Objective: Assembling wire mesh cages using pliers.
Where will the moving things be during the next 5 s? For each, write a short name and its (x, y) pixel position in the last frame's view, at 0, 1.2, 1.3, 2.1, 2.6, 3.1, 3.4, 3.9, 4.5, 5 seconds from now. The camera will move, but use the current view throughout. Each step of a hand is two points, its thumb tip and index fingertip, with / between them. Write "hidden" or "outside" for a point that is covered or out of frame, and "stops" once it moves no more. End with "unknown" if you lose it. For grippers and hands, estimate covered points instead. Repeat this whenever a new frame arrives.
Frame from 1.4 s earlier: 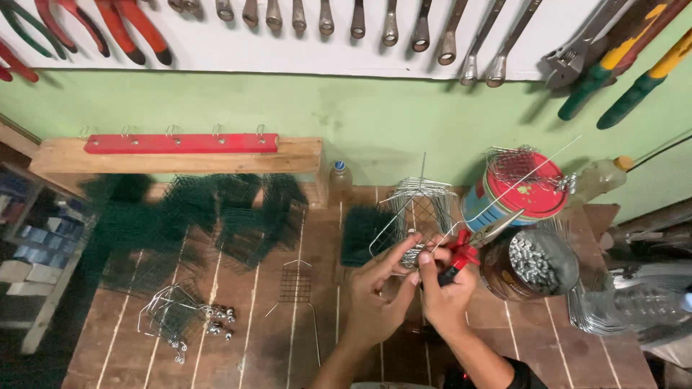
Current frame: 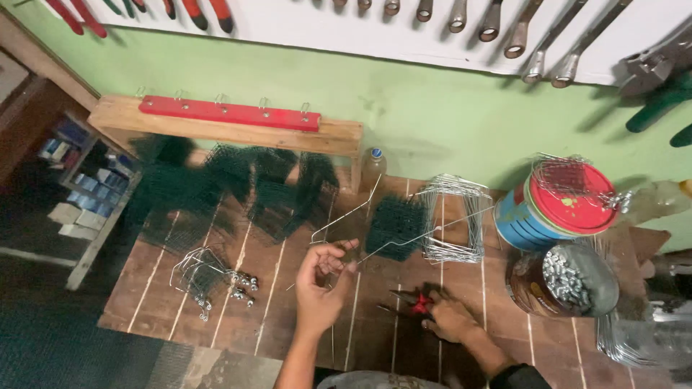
bent wire frame with mesh: (357, 230) (384, 251) (387, 248) (391, 249) (393, 252) (392, 252) (389, 254) (405, 237) (399, 226) (398, 226)
left hand: (354, 266)/(342, 252) (355, 245)/(359, 234) (358, 246)/(372, 255) (365, 242)/(372, 257) (368, 240)/(375, 253) (366, 244)/(374, 259) (362, 242)/(369, 258) (379, 257)/(377, 269) (372, 253)/(376, 252) (373, 251)/(370, 247)
right hand: (425, 325)/(429, 308) (402, 252)/(399, 260) (406, 248)/(404, 257) (414, 246)/(409, 259) (417, 243)/(415, 260) (419, 243)/(417, 263) (413, 246)/(417, 264) (432, 228)/(438, 247) (422, 240)/(417, 259) (427, 246)/(412, 259)

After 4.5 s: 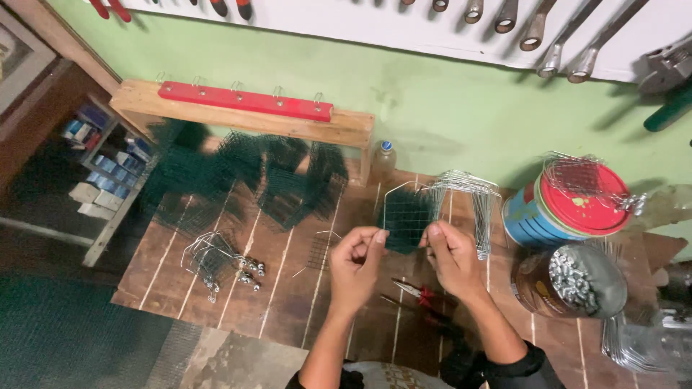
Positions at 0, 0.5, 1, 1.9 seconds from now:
bent wire frame with mesh: (410, 212) (409, 211) (417, 208) (393, 238)
left hand: (382, 235)/(386, 236) (383, 233)/(381, 230) (365, 231)/(383, 223) (362, 273)/(364, 264)
right hand: (433, 227)/(426, 246) (438, 233)/(421, 245) (444, 228)/(429, 239) (377, 272)/(379, 221)

